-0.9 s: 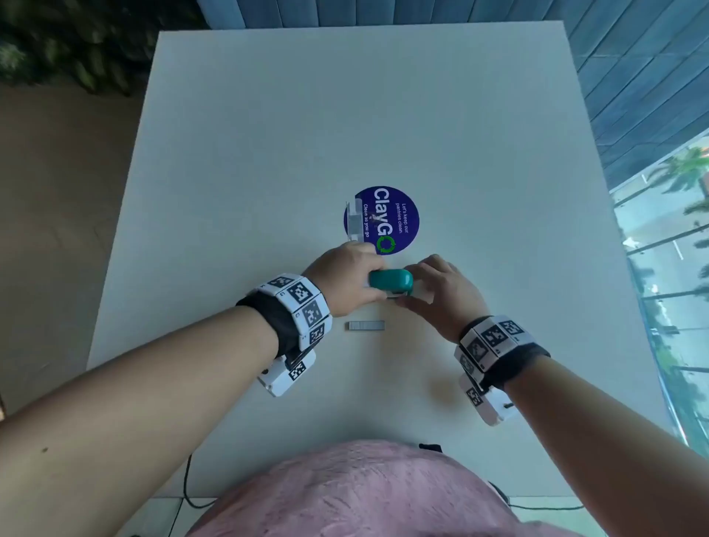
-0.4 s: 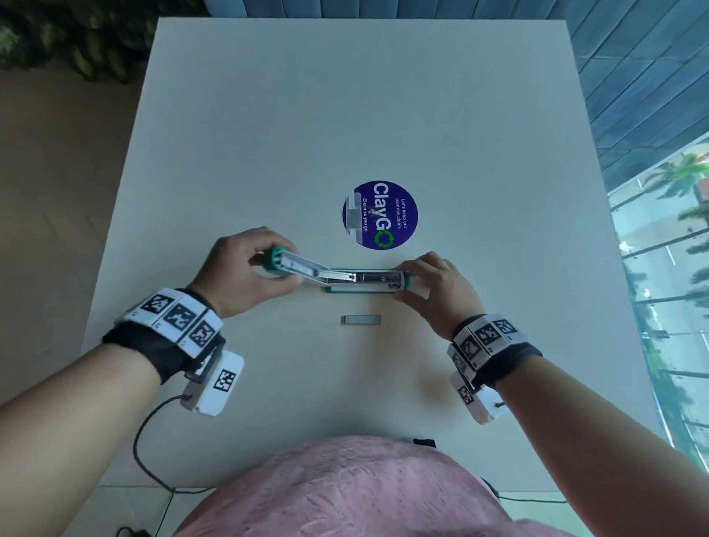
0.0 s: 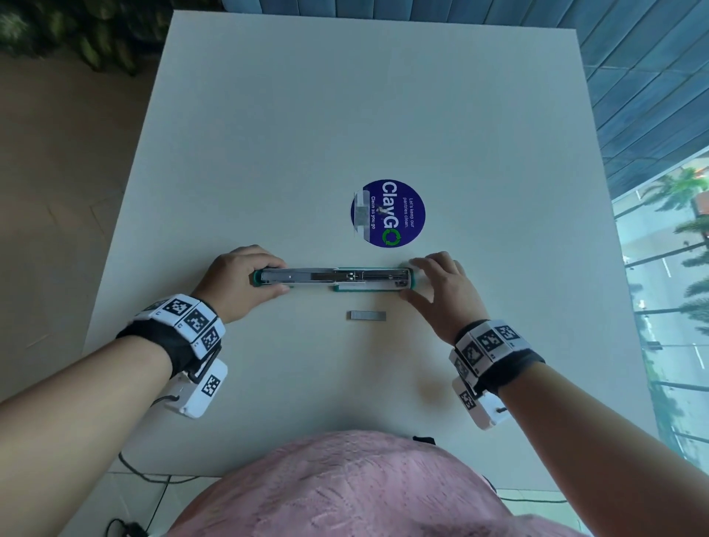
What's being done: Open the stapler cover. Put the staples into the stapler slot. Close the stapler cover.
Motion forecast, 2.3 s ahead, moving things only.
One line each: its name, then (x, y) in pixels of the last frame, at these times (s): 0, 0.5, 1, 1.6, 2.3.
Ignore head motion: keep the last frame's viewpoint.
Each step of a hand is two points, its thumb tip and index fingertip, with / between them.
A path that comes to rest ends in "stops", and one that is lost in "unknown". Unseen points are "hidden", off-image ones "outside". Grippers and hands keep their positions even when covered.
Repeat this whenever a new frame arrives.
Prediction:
right hand: (403, 292)/(410, 267) (367, 332)/(362, 323) (393, 279)/(394, 278) (388, 280)/(387, 280) (406, 296)/(409, 272)

